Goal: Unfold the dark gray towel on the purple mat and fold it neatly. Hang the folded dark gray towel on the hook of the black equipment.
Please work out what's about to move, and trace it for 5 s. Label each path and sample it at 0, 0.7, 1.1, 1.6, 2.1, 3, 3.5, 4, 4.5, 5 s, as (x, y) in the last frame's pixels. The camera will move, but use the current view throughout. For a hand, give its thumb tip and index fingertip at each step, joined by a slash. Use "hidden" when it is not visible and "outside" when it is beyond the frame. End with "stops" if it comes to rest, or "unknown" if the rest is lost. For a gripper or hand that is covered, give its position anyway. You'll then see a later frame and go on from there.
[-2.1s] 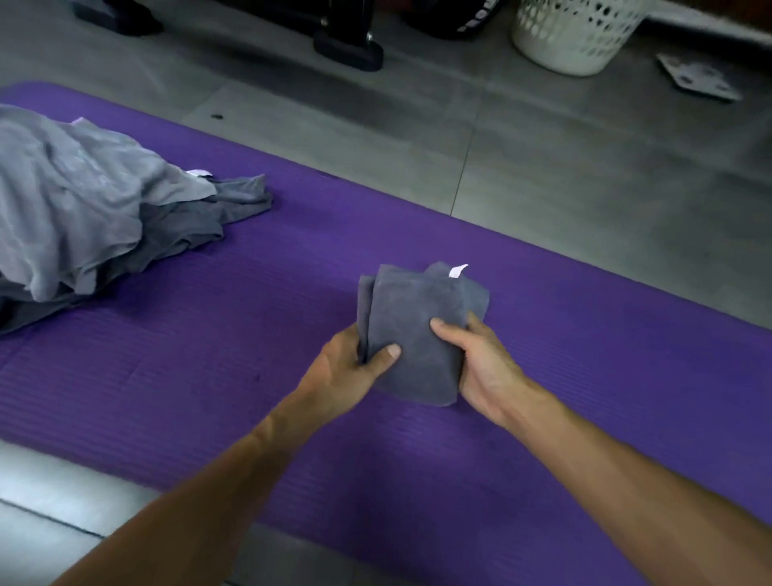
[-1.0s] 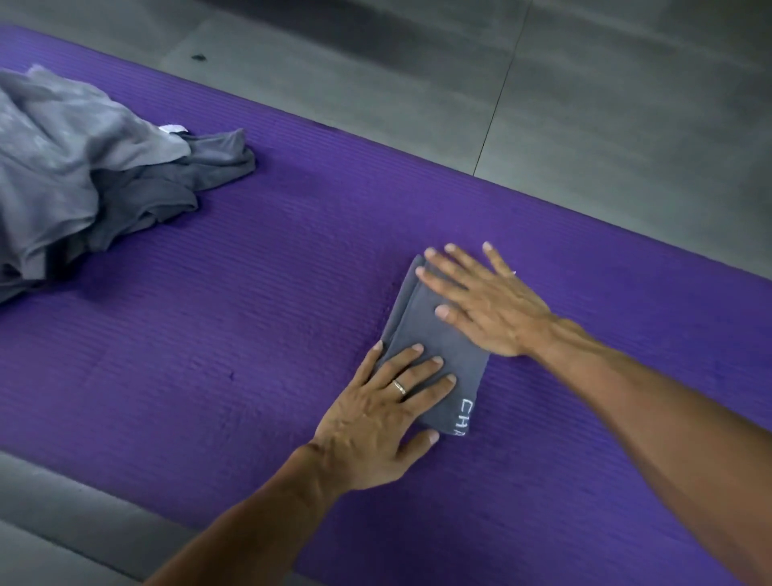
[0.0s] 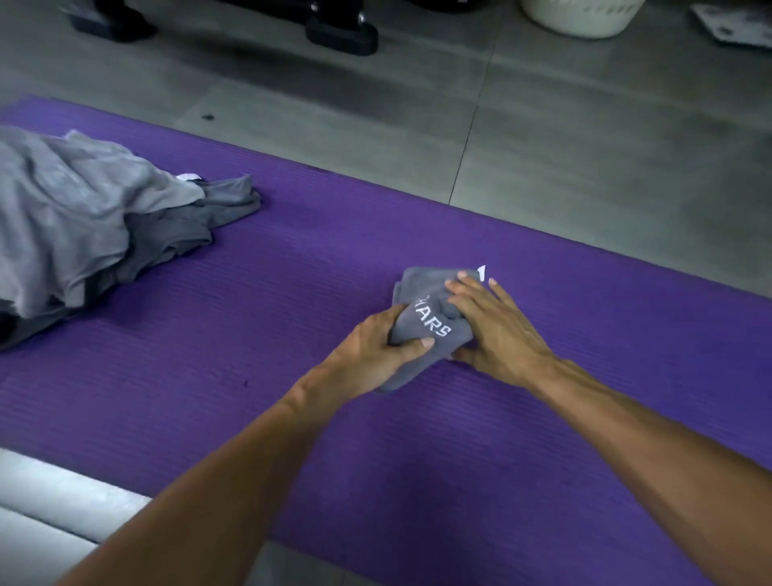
folded dark gray towel: (432, 320) (517, 357) hidden hidden hidden hidden hidden hidden outside outside
left hand: (430, 339)/(434, 320) (439, 346)/(403, 346) unknown
right hand: (447, 358)/(443, 302) (575, 378)/(639, 334) unknown

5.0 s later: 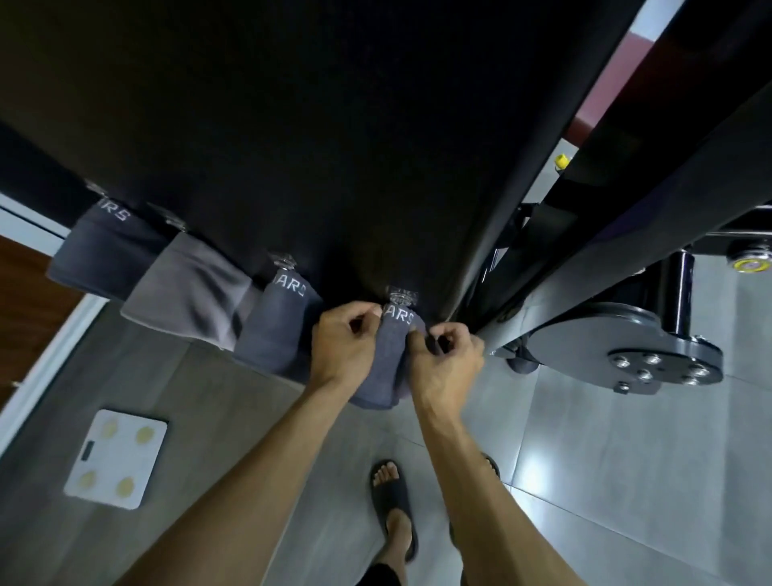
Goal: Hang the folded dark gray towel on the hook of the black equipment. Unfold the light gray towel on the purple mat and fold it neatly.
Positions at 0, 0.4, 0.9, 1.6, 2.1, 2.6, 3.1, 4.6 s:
left hand: (376, 312)/(385, 315) (377, 333)/(380, 309) (380, 329)/(382, 315) (414, 446)/(386, 421) outside outside unknown
right hand: (411, 329)/(425, 330) (404, 346)/(393, 327) (401, 336)/(397, 324) (420, 386)/(404, 360) outside outside outside unknown

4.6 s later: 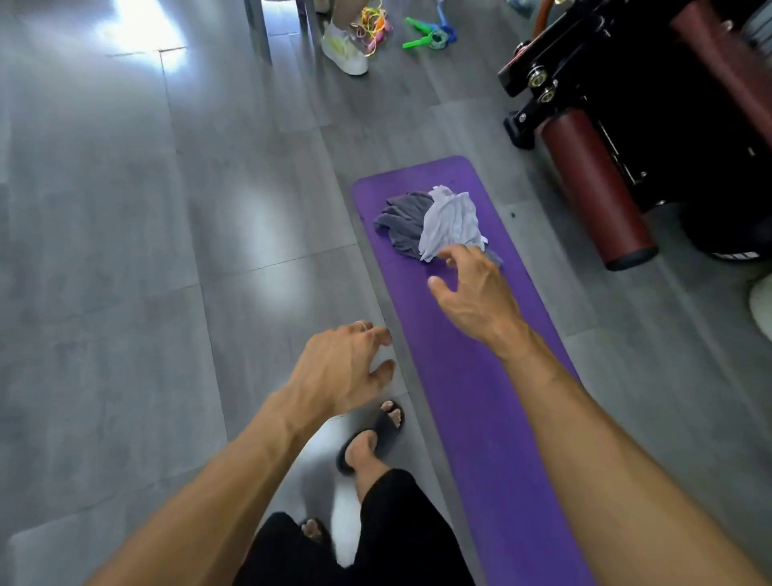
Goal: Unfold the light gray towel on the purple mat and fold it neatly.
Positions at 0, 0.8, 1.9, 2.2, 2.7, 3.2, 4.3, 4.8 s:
light gray towel: (450, 222) (450, 222) (472, 252) (483, 300) (478, 351) (480, 354) (484, 361) (485, 366)
left hand: (393, 358)/(393, 337) (425, 214)/(426, 212) (479, 272)/(477, 269) (509, 344)/(506, 343) (504, 412)/(511, 408) (519, 444)/(517, 443) (518, 428)/(524, 423) (518, 460)/(533, 453)
right hand: (432, 276)/(439, 255) (448, 202)/(450, 196) (514, 276)/(521, 286) (546, 369)/(552, 377) (509, 445)/(528, 432) (518, 456)/(519, 445) (551, 473)/(555, 479) (542, 484)/(547, 484)

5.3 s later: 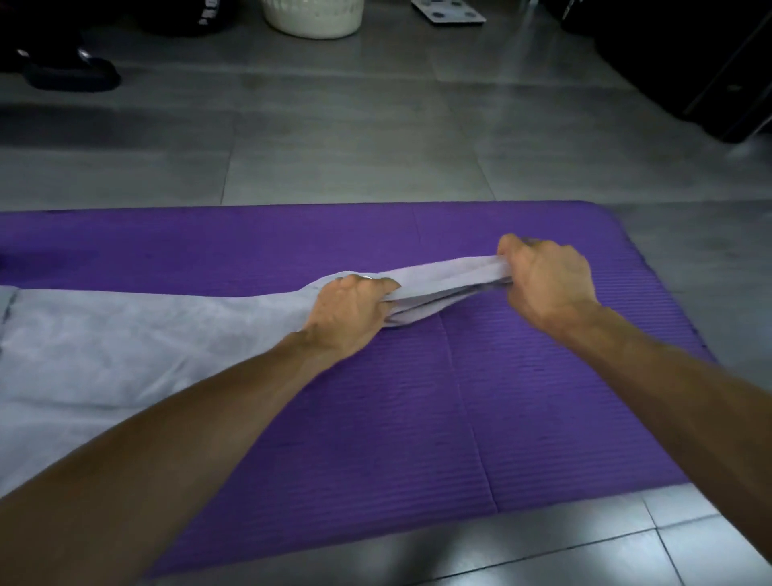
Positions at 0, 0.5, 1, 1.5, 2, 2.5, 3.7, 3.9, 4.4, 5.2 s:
light gray towel: (193, 344) (207, 346) (212, 346) (189, 339) (217, 338) (259, 341) (321, 335) (323, 332) (328, 363) (332, 354)
left hand: (391, 293)/(392, 287) (410, 336)/(405, 320) (361, 341)/(359, 285) (348, 325)/(355, 317) (365, 292)/(372, 286) (401, 298)/(397, 278) (451, 395)/(459, 391) (463, 376)/(477, 368) (474, 454)/(497, 419) (231, 431)/(239, 424)
right hand: (518, 276)/(513, 252) (469, 332)/(474, 327) (397, 345)/(413, 327) (396, 344)/(397, 345) (475, 316)/(475, 318) (483, 290)/(498, 283) (531, 354)/(537, 358) (546, 356)/(552, 344) (571, 400)/(565, 378) (297, 459)/(287, 432)

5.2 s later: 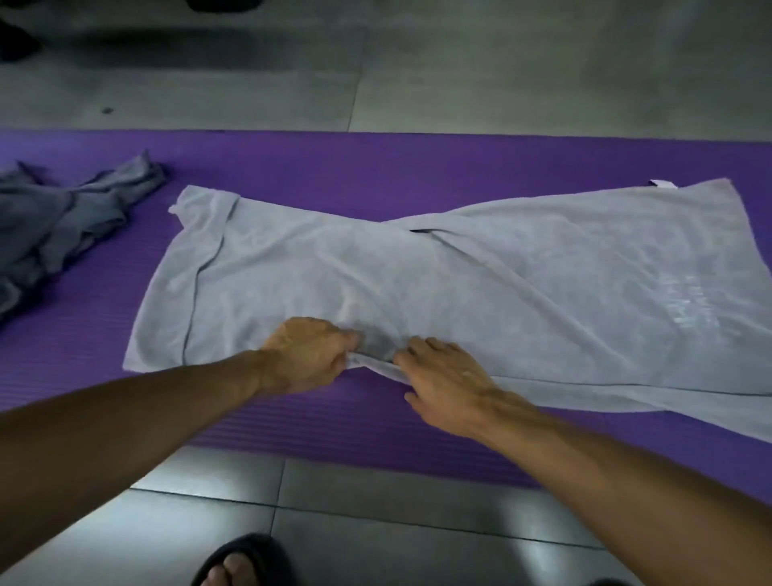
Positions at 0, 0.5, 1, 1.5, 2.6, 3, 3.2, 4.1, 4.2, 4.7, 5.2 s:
light gray towel: (452, 296) (423, 319) (406, 302) (364, 308) (271, 291) (256, 304) (247, 301) (249, 306) (252, 311) (291, 310) (327, 306)
left hand: (350, 352)/(356, 348) (304, 281)/(319, 263) (275, 270)/(299, 257) (193, 277)/(162, 263) (109, 311)/(68, 316) (134, 344)/(135, 348) (125, 343)/(130, 346) (144, 309)/(120, 294) (148, 313)/(121, 295) (201, 278)/(169, 262) (235, 217)/(228, 197)
right hand: (408, 391)/(399, 364) (398, 256)/(399, 258) (402, 205)/(404, 200) (263, 189)/(278, 204) (195, 171)/(197, 159) (178, 229)/(178, 233) (185, 238)/(193, 238) (141, 279)/(126, 260) (159, 236)/(150, 214) (213, 205)/(207, 178) (363, 160)/(365, 152)

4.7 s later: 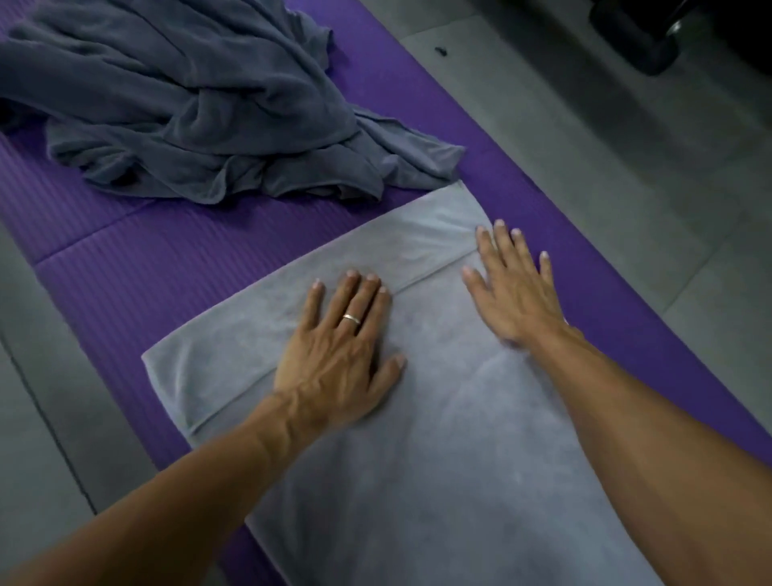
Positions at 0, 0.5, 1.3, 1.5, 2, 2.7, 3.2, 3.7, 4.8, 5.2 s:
light gray towel: (458, 495) (504, 541) (544, 575) (544, 569) (543, 527) (554, 548) (560, 515) (573, 513) outside (580, 581)
left hand: (400, 355)/(379, 291) (513, 353)/(515, 306) (579, 401)/(612, 400) (598, 386)/(617, 392) (600, 380)/(634, 380) (633, 444)/(628, 396) outside outside outside outside
right hand: (470, 267)/(486, 229) (687, 406)/(686, 387) (670, 506)/(702, 533) (668, 506)/(683, 475) (699, 478)/(714, 467) outside outside outside outside outside

